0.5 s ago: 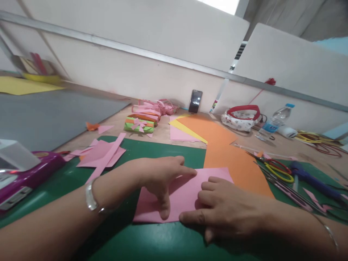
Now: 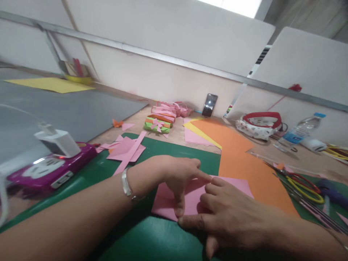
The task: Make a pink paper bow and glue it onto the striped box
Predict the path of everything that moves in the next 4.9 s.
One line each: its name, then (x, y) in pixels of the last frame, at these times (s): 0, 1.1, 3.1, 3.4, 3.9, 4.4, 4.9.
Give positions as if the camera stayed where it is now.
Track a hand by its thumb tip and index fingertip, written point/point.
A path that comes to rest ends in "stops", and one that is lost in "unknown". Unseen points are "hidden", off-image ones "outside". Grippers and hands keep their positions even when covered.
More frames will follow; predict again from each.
folded pink paper sheet: (196, 197) (202, 195) (210, 146) (206, 146) (195, 169) (198, 175) (201, 160)
left hand: (181, 219)/(214, 184) (179, 187)/(205, 184) unknown
right hand: (197, 260)/(180, 222) outside/(146, 217) (242, 153)/(247, 154) (242, 154)/(243, 155) (231, 175)/(228, 156) (235, 166)/(233, 157) (279, 148)/(254, 146)

